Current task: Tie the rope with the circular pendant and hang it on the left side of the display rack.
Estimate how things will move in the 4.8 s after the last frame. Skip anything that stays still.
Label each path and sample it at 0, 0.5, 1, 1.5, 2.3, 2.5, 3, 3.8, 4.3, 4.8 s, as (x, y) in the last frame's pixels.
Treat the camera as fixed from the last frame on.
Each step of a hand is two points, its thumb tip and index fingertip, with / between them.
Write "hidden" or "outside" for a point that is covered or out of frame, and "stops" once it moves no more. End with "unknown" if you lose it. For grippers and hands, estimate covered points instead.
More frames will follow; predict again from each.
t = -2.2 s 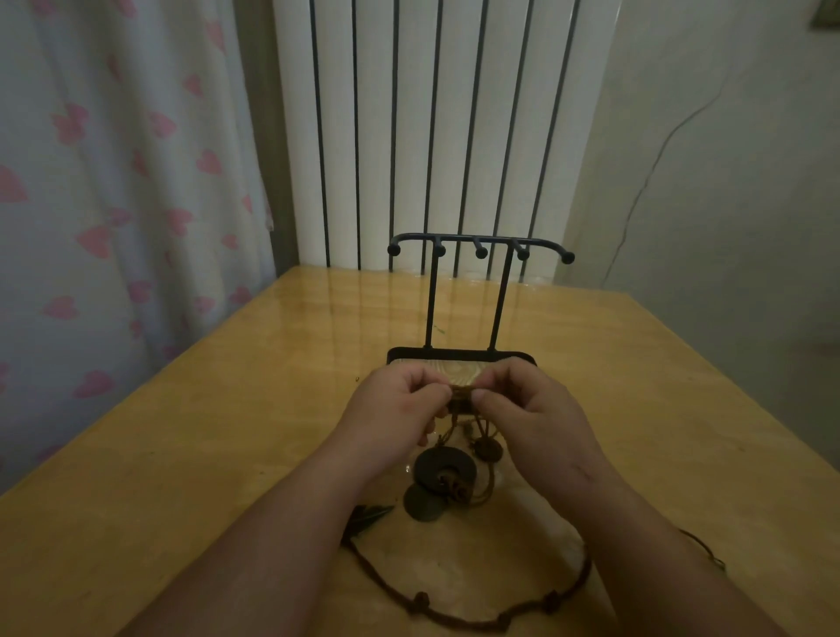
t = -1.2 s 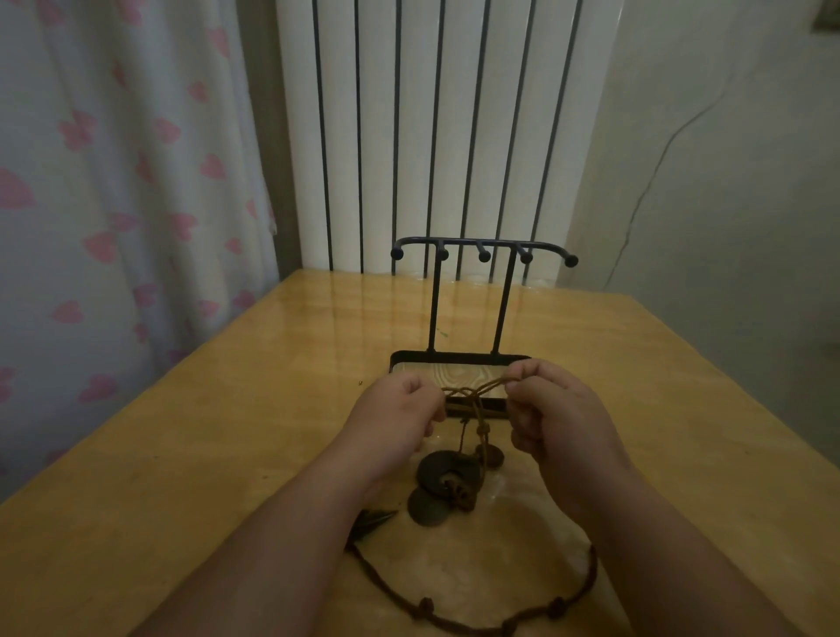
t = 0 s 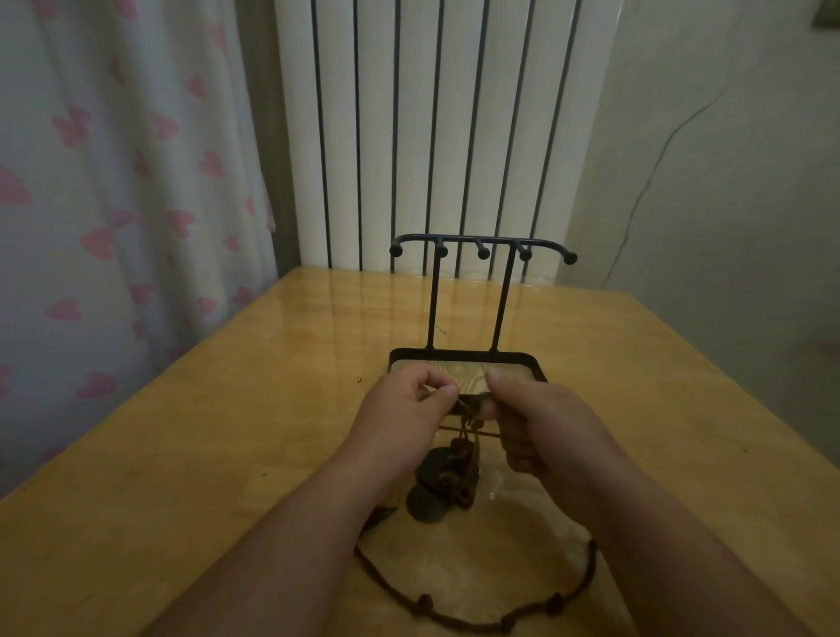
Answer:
left hand: (456, 379)/(464, 386) (442, 380)/(454, 388) (446, 379)/(463, 395) (446, 366)/(465, 381) (440, 359)/(449, 358) (441, 362)/(445, 359) (433, 375)/(437, 347) (457, 393)/(468, 401) (458, 394)/(467, 406) (461, 396)/(476, 403)
right hand: (483, 372)/(473, 415) (520, 372)/(526, 368) (542, 347)/(550, 368) (533, 356)/(510, 369) (458, 405)/(461, 418) (456, 433)/(463, 422) (472, 404)/(454, 396) (464, 407)/(469, 407) (473, 399)/(462, 403) (470, 404)/(468, 413)

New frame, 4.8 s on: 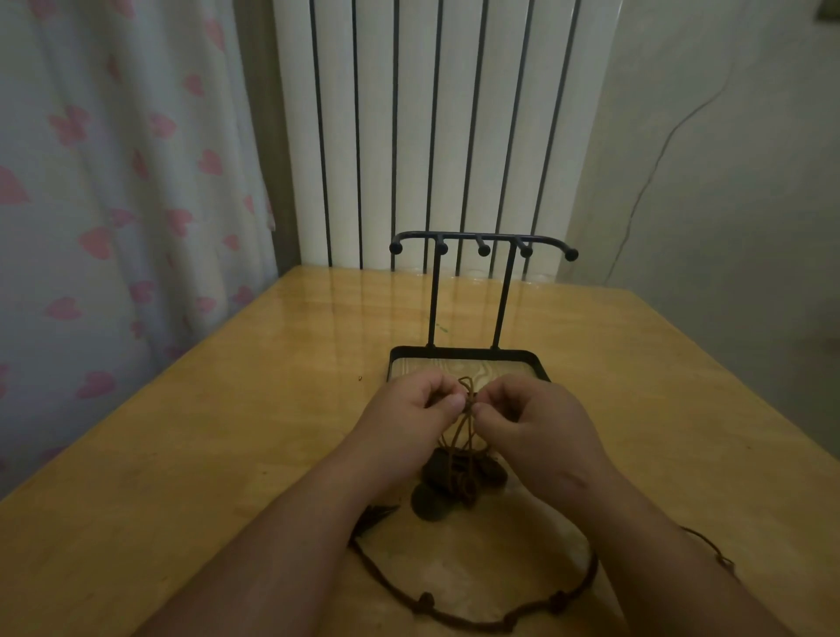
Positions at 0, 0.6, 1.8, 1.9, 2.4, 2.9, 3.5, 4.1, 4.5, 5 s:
left hand: (462, 394)/(476, 401) (471, 401)/(478, 394) (457, 400)/(471, 408) (456, 400)/(471, 406) (456, 398)/(467, 400) (457, 397)/(470, 405) (471, 397)/(483, 385) (460, 419)/(475, 393) (460, 422)/(486, 390) (448, 380)/(457, 389)
right hand: (470, 402)/(468, 411) (474, 401)/(474, 413) (469, 401)/(463, 421) (470, 398)/(461, 418) (472, 399)/(465, 400) (470, 402)/(464, 403) (484, 387)/(468, 410) (483, 423)/(497, 450) (471, 437)/(475, 435) (474, 426)/(469, 423)

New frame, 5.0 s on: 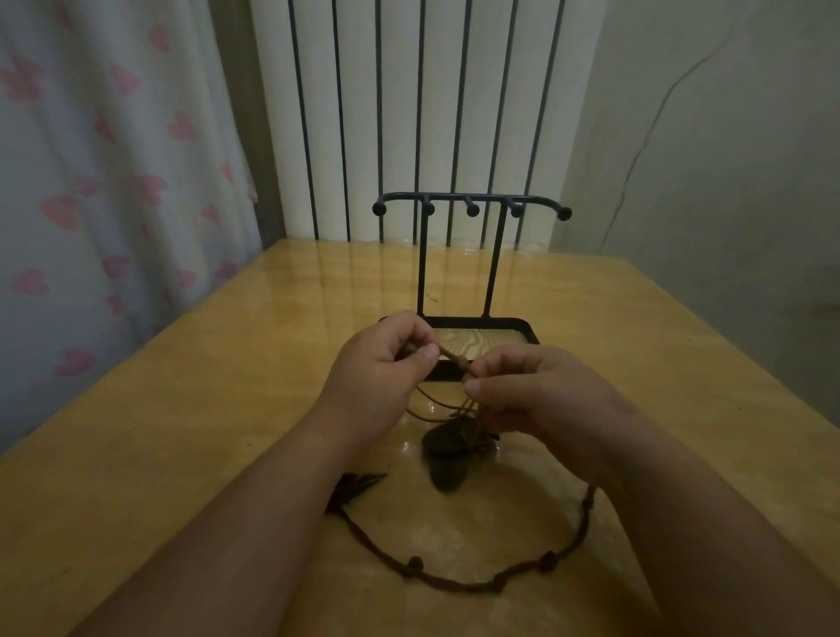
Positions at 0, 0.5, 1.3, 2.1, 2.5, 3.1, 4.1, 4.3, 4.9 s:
left hand: (436, 345)/(445, 354) (425, 361)/(432, 340) (452, 359)/(457, 363) (458, 375)/(465, 377) (456, 385)/(460, 387) (451, 388)/(458, 395) (448, 366)/(457, 381) (452, 361)/(458, 378) (446, 367)/(449, 383)
right hand: (464, 392)/(458, 388) (471, 366)/(465, 367) (466, 354)/(456, 358) (454, 381)/(462, 387) (448, 390)/(455, 389) (446, 390)/(455, 397) (455, 374)/(454, 381) (452, 373)/(452, 376) (449, 374)/(441, 377)

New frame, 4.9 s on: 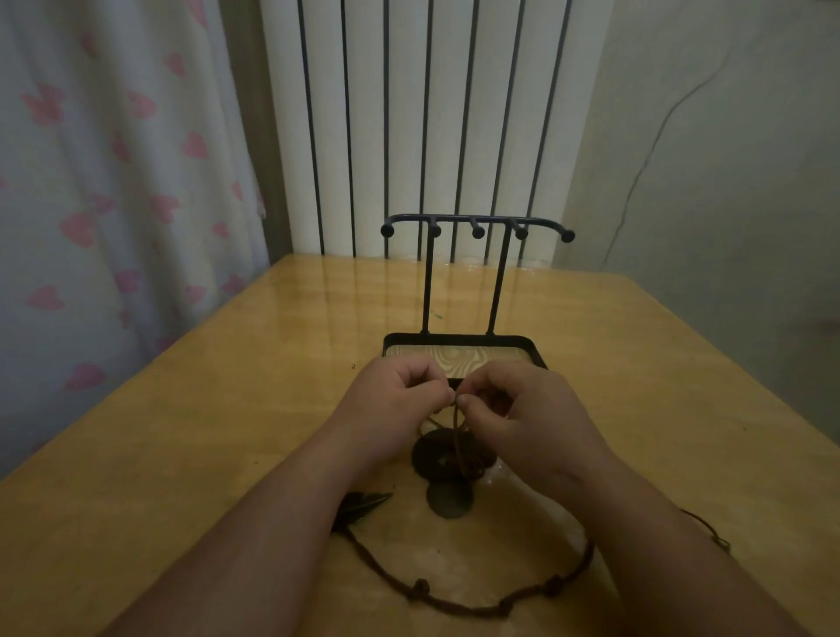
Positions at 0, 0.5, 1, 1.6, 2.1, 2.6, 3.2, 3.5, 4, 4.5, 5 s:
brown cord necklace with circular pendants: (451, 454) (452, 451) (450, 450) (453, 448) (452, 450) (455, 445) (456, 447) (444, 435) stops
left hand: (452, 386)/(455, 403) (453, 380)/(462, 396) (444, 371)/(451, 388) (450, 373)/(458, 392) (461, 382)/(466, 402) (448, 379)/(455, 399) (449, 377)/(459, 399) (429, 369)/(442, 385) (440, 374)/(448, 393) (428, 374)/(442, 388) (430, 370)/(444, 365)
right hand: (456, 394)/(448, 396) (464, 380)/(457, 389) (454, 389)/(451, 380) (468, 366)/(467, 360) (490, 376)/(477, 389) (500, 357)/(494, 353) (475, 373)/(475, 390) (559, 325)/(544, 339) (461, 386)/(451, 372) (540, 361)/(526, 369) (468, 389)/(463, 393)

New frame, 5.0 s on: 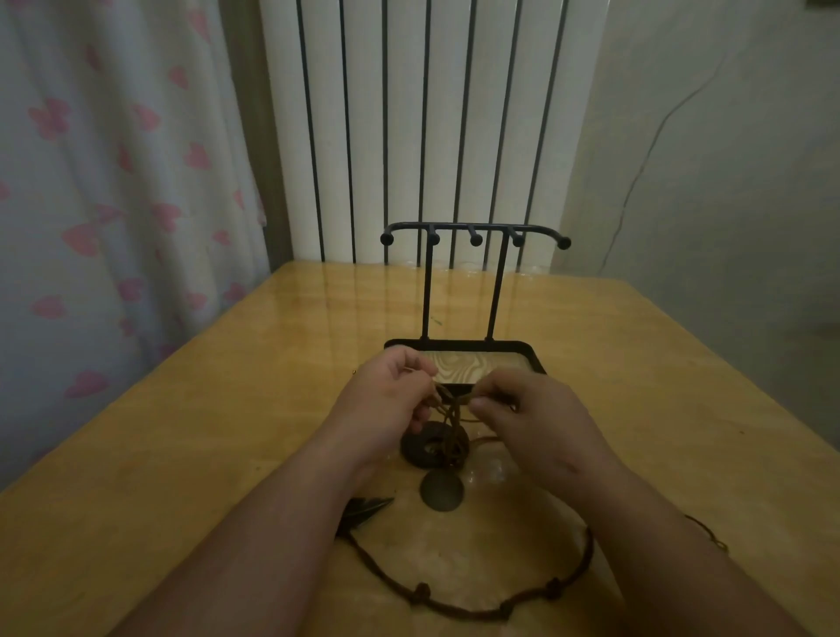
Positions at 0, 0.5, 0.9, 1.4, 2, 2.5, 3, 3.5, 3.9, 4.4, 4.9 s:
brown cord necklace with circular pendants: (442, 443) (444, 416) (429, 419) (441, 435) (501, 434) (511, 427) (500, 433) (504, 430) (499, 418) (499, 412) (508, 401)
left hand: (429, 376)/(443, 371) (399, 360)/(412, 335) (417, 365)/(432, 353) (438, 365)/(453, 355) (426, 352)/(440, 346) (408, 349)/(423, 338) (405, 345)/(416, 336) (412, 349)/(422, 341) (482, 399)/(471, 397) (456, 378)/(465, 394) (456, 384)/(461, 377)
right hand: (467, 394)/(462, 398) (533, 336)/(532, 358) (532, 349)/(518, 371) (441, 401)/(430, 380) (496, 360)/(471, 394) (504, 403)/(454, 397) (481, 426)/(453, 415) (496, 421)/(467, 418) (481, 392)/(475, 384) (498, 397)/(473, 392) (503, 386)/(482, 375)

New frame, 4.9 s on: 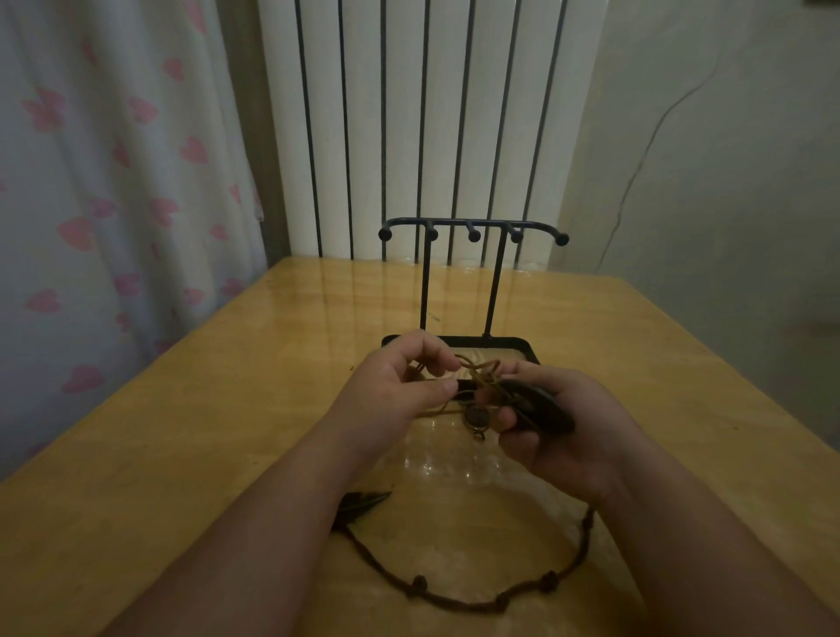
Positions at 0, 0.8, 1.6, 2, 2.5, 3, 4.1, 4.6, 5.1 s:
brown cord necklace with circular pendants: (505, 397) (475, 463) (494, 489) stops
left hand: (454, 379)/(459, 373) (442, 373)/(448, 361) (444, 383)/(452, 377) (443, 384)/(454, 375) (458, 391)/(464, 396) (464, 401)/(465, 403) (454, 400)/(458, 409) stops
right hand: (501, 381)/(480, 371) (456, 394)/(450, 397) (455, 399)/(454, 396) (456, 400)/(457, 400) (456, 398)/(461, 402) (454, 396)/(462, 400) (456, 406)/(452, 404) stops

